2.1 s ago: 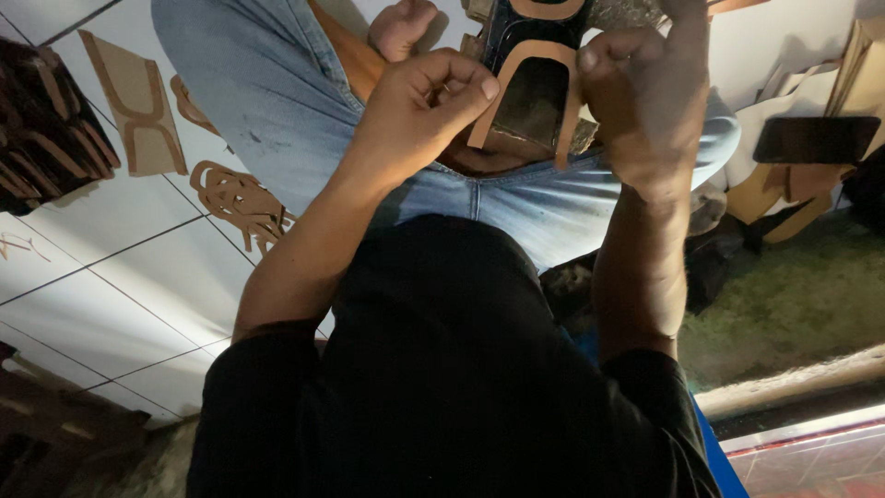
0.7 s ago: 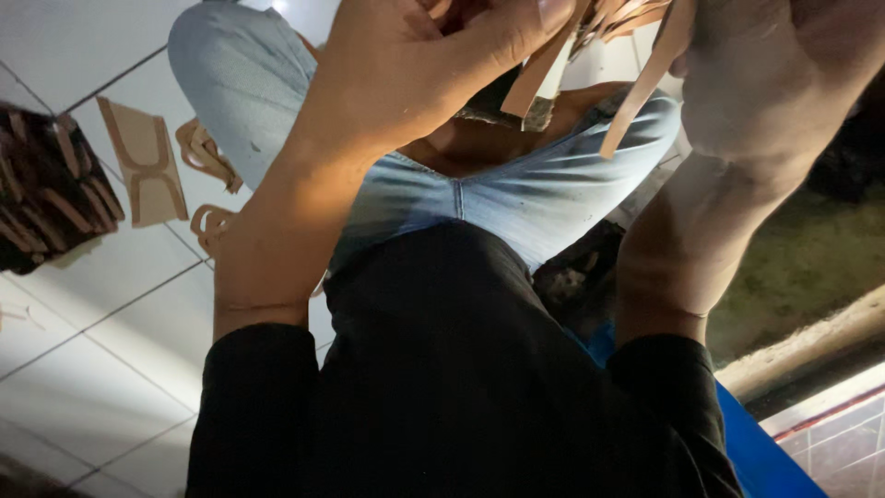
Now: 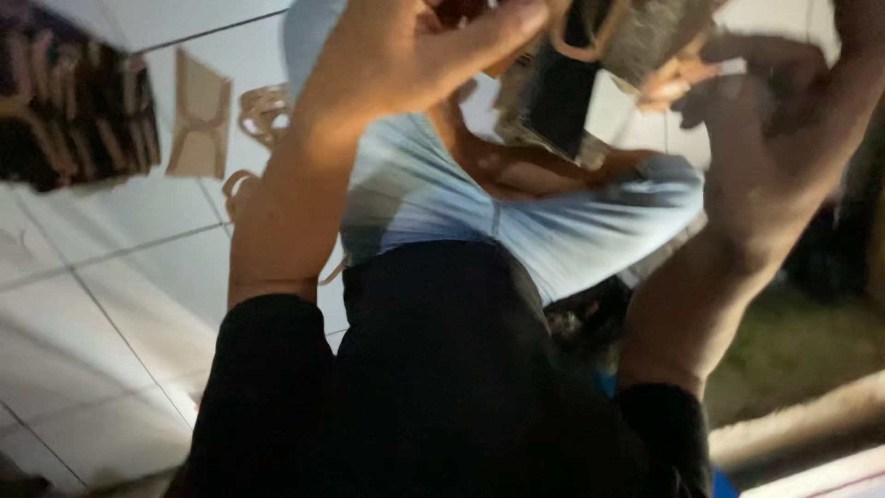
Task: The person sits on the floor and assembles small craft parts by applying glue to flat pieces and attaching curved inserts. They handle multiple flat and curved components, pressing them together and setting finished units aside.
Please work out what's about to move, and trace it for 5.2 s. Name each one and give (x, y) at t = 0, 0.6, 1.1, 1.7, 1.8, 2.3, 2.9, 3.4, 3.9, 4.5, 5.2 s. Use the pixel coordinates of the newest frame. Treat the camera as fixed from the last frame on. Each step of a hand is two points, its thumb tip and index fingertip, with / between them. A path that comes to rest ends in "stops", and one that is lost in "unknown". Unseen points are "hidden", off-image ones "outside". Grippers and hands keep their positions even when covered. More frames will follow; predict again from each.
tan U-shaped strip: (557, 26) outside (329, 145) (231, 287) (232, 281) (231, 296) hidden hidden hidden hidden hidden
tan U-shaped strip: hidden hidden hidden hidden hidden hidden (249, 105) (217, 106) (216, 132) (393, 163) (655, 57)
left hand: (513, 28)/(516, 33) outside (236, 26)/(232, 47) (178, 233)/(171, 242) (192, 234)/(169, 232) (181, 232)/(184, 244) (240, 130)/(224, 124) (203, 117)/(202, 118) (216, 157)/(213, 168) (393, 224)/(388, 196) (633, 51)/(648, 39)
right hand: (745, 96)/(811, 33) (658, 109)/(700, 73) (674, 110)/(705, 81) (655, 131)/(670, 95) (661, 135)/(672, 98) (650, 127)/(664, 99) (696, 141)/(712, 111) (694, 148)/(705, 122) (575, 145)/(591, 104) (418, 170)/(440, 87) (700, 100)/(754, 25)

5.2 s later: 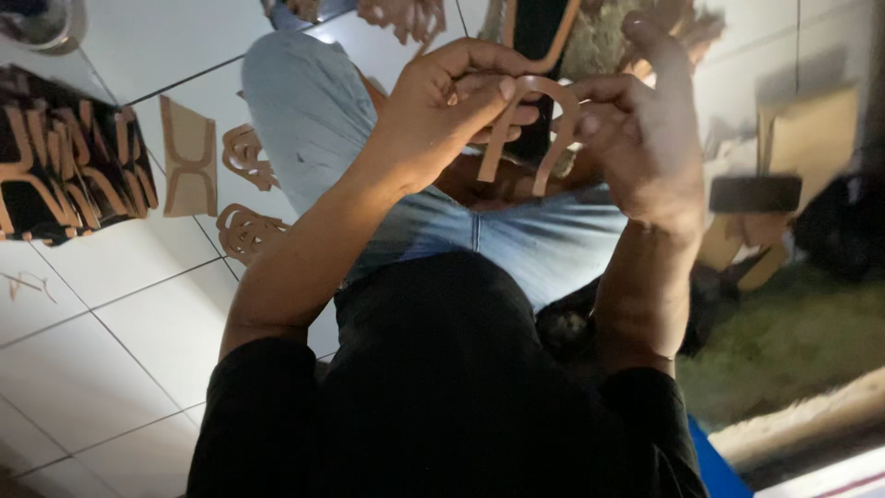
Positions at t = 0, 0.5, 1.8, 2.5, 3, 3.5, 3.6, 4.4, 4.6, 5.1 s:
tan U-shaped strip: (536, 87) (533, 133) (540, 90) (562, 100) (560, 137) (558, 145) (557, 146) (554, 136) (557, 111) (524, 66)
left hand: (511, 86)/(527, 72) (513, 138)/(518, 119) (530, 87)/(521, 80) (537, 114)/(551, 91) (543, 124)/(554, 99) (556, 129)/(553, 101) (558, 129)/(554, 100) (546, 142)/(553, 94) (546, 127)/(549, 86) (494, 134)/(481, 129)
right hand: (589, 119)/(620, 48) (562, 150)/(589, 104) (561, 99)/(601, 57) (589, 150)/(627, 110) (546, 189)/(602, 148) (548, 186)/(594, 150) (548, 187)/(590, 151) (551, 188)/(593, 153) (555, 182)/(604, 149) (542, 83)/(565, 31)

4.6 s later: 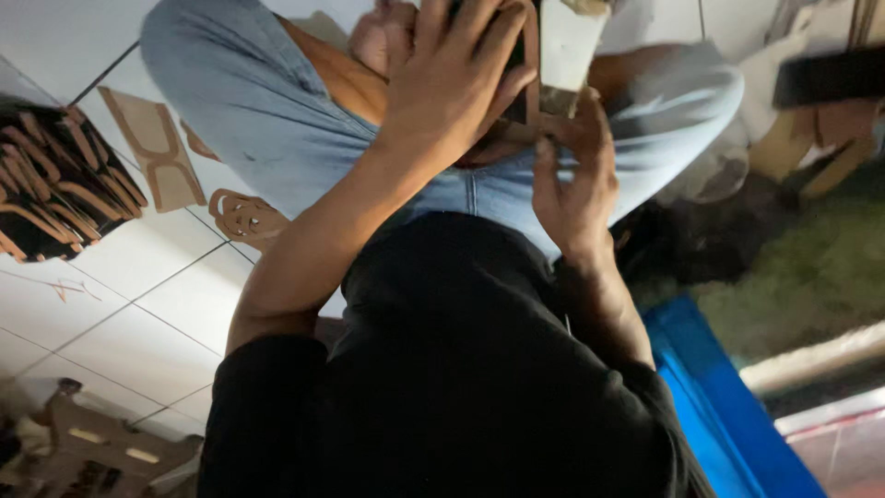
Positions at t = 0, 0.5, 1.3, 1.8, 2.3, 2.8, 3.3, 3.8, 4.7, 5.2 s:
tan U-shaped strip: (531, 41) (460, 1) (460, 7) (457, 3) (469, 7) outside outside (516, 81) (293, 157) hidden
black flat panel with tan trim: (517, 62) (517, 62) (517, 62) (517, 62) (517, 62) (517, 62) (516, 1) (511, 111) (155, 304) outside
left hand: (518, 69)/(509, 12) (443, 108)/(426, 101) (452, 101)/(443, 118) (439, 111)/(418, 130) (422, 82)/(411, 93) (425, 56)/(401, 29) (465, 68)/outside (418, 103)/(486, 117) (193, 199)/(227, 170) outside
right hand: (544, 138)/(600, 95) (489, 28)/outside (461, 32)/outside (459, 34)/outside (456, 87)/outside (554, 71)/outside (564, 109)/(659, 54) (579, 207)/(619, 125) (415, 191)/(464, 69) (403, 218)/(414, 138)

